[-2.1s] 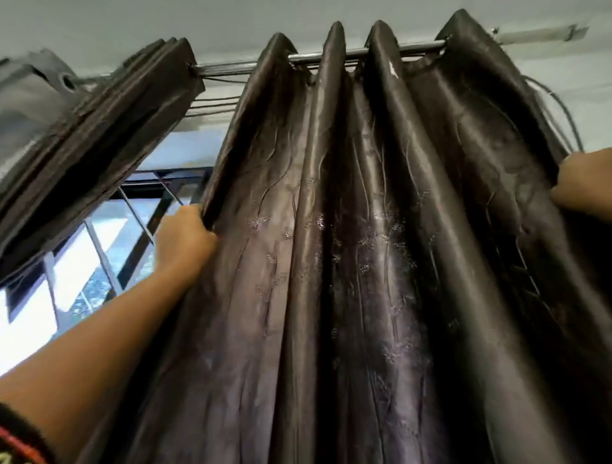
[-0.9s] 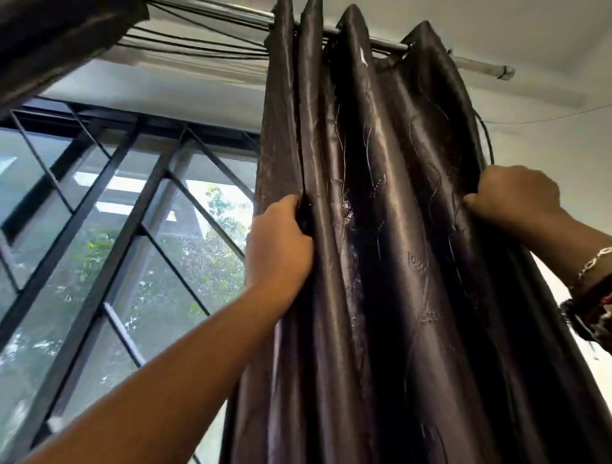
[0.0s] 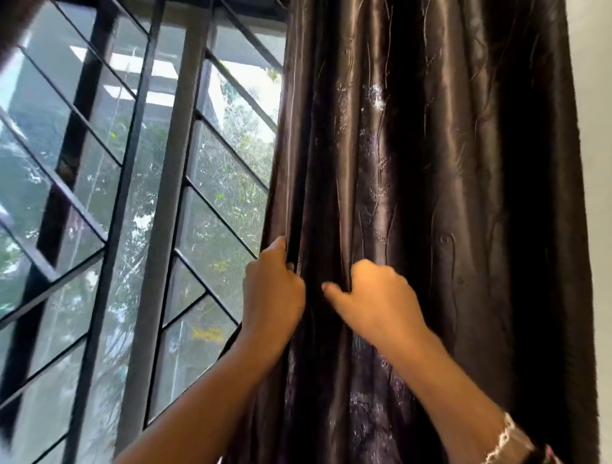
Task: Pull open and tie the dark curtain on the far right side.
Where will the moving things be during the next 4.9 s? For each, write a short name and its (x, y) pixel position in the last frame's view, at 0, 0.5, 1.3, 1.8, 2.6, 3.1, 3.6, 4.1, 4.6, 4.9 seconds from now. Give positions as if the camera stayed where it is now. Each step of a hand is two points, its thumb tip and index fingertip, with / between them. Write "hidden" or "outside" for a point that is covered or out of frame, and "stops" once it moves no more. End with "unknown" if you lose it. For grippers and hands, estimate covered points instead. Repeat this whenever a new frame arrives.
dark brown satin curtain: (411, 239) (428, 252) (428, 269) (430, 255) (447, 263) (437, 204) hidden hidden hidden (378, 258)
left hand: (282, 260)/(297, 242) (318, 284)/(322, 275) (337, 292)/(350, 291) (380, 295)/(385, 293) (385, 302)/(404, 322) (421, 292)/(406, 277) unknown
right hand: (318, 274)/(357, 290) (312, 356)/(310, 352) (403, 358)/(401, 304) (372, 361)/(360, 310) (496, 339)/(513, 303) (411, 359)/(387, 314) unknown

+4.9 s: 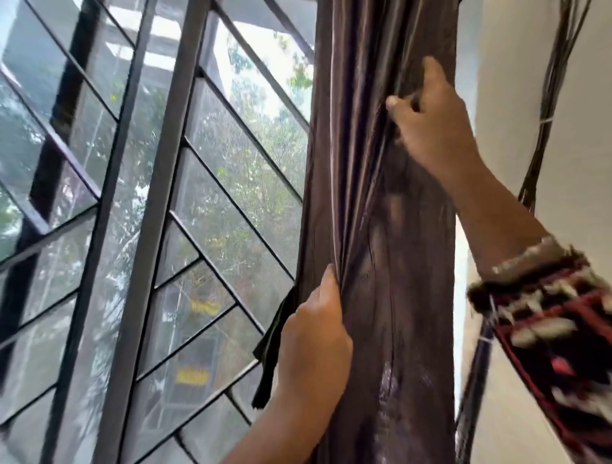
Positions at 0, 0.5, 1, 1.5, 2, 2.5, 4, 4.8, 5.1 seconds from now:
dark brown satin curtain: (378, 230) (372, 272) (355, 293) (347, 289) (340, 283) (322, 276) (309, 282) (306, 281) (310, 291)
left hand: (322, 311)/(329, 257) (330, 347)/(328, 301) (355, 363)/(347, 334) (292, 315)/(284, 316) (282, 324)/(298, 286) (326, 321)/(318, 293) (314, 319)/(332, 317) (302, 308)/(294, 297) (301, 310)/(297, 311)
right hand: (396, 104)/(421, 68) (383, 308)/(386, 289) (358, 322)/(356, 296) (358, 338)/(351, 295) (347, 359)/(339, 318) (306, 395)/(295, 397) (334, 338)/(323, 329) (342, 315)/(350, 336) (313, 352)/(290, 357)

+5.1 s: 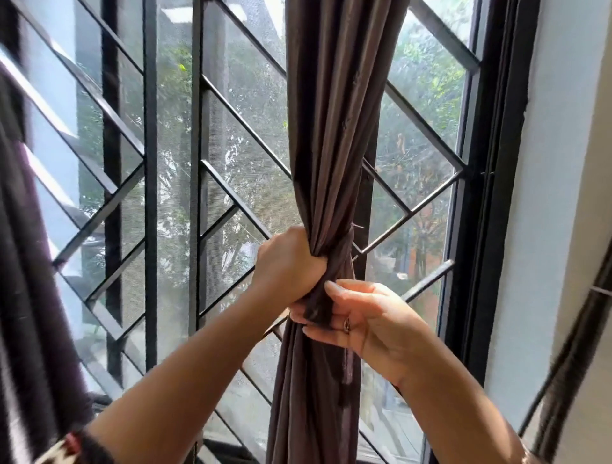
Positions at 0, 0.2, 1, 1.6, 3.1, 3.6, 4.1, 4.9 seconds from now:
dark brown satin curtain: (330, 230) (331, 230) (335, 229) (354, 234) (334, 218) (337, 229) (340, 236) (343, 248)
left hand: (325, 251)/(322, 252) (326, 240)/(325, 264) (367, 273)/(340, 249) (337, 262)/(359, 252) (334, 260)/(325, 255) (327, 266)/(328, 250) (336, 252)/(334, 241) (325, 271)/(328, 258)
right hand: (325, 295)/(304, 300) (326, 284)/(301, 285) (326, 274)/(329, 290) (349, 316)/(355, 298) (344, 236)/(331, 231) (344, 257)/(335, 248) (346, 308)/(341, 293) (353, 272)/(364, 273)

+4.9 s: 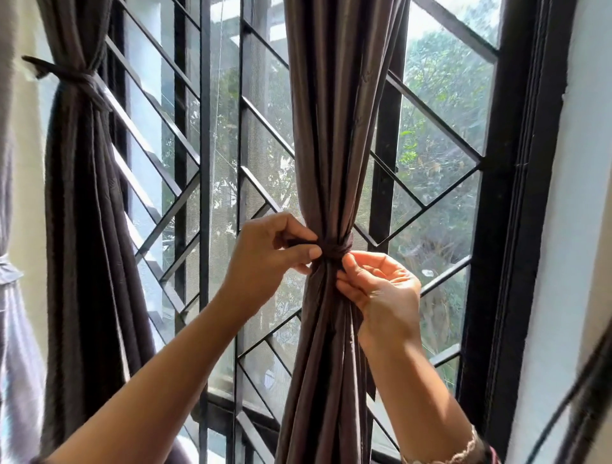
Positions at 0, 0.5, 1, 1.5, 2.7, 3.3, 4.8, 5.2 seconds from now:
dark brown satin curtain: (330, 234) (325, 230) (332, 184) outside outside outside outside outside
left hand: (316, 254)/(314, 242) (306, 250)/(300, 248) (318, 204)/(301, 203) outside outside outside outside/(221, 400) outside
right hand: (342, 256)/(348, 257) (349, 283)/(353, 281) (341, 237)/(339, 245) outside outside outside outside/(405, 455) outside

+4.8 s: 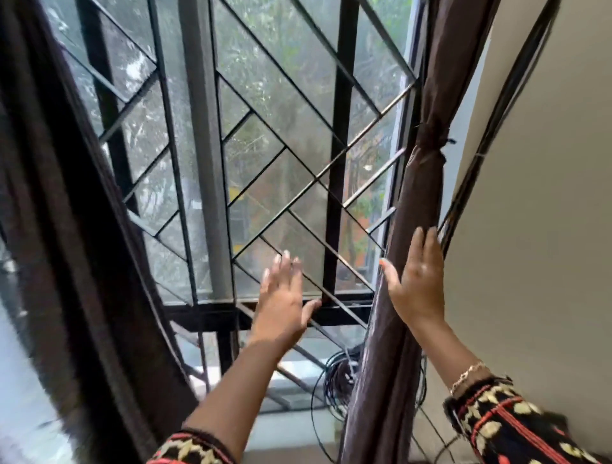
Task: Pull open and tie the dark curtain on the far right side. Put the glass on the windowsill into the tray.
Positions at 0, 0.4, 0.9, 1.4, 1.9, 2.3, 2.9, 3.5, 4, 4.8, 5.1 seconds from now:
clear drinking glass: hidden hidden (239, 428) (239, 428) (239, 428) (239, 428) (247, 440) outside outside outside outside
left hand: (316, 299)/(290, 258) (271, 459)/(246, 403) outside/(194, 434) (226, 438)/(197, 425) (237, 430)/(223, 428) (235, 419)/(232, 420) (229, 436)/(241, 439) outside outside unknown
right hand: (379, 266)/(417, 237) (336, 400)/(363, 363) (283, 447)/(305, 405) (270, 410)/(274, 400) (266, 411)/(266, 421) (260, 409)/(260, 415) (265, 417)/(259, 428) (213, 428)/(197, 447) unknown

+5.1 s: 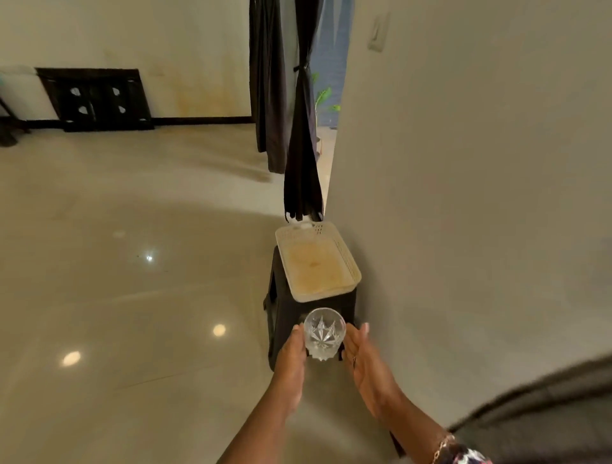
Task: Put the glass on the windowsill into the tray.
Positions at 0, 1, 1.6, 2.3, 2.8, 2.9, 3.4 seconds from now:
clear drinking glass: (324, 333) (313, 256) (311, 268) stops
left hand: (300, 327)/(313, 321) (299, 250)/(309, 250) (299, 258)/(310, 262) (311, 278)/(309, 266) (319, 342)/(321, 322) (322, 350)/(325, 330) (317, 447)/(331, 416)
right hand: (361, 321)/(334, 323) (332, 244)/(323, 254) (327, 252)/(320, 264) (325, 260)/(338, 265) (341, 357)/(363, 342) (344, 370)/(368, 355) outside

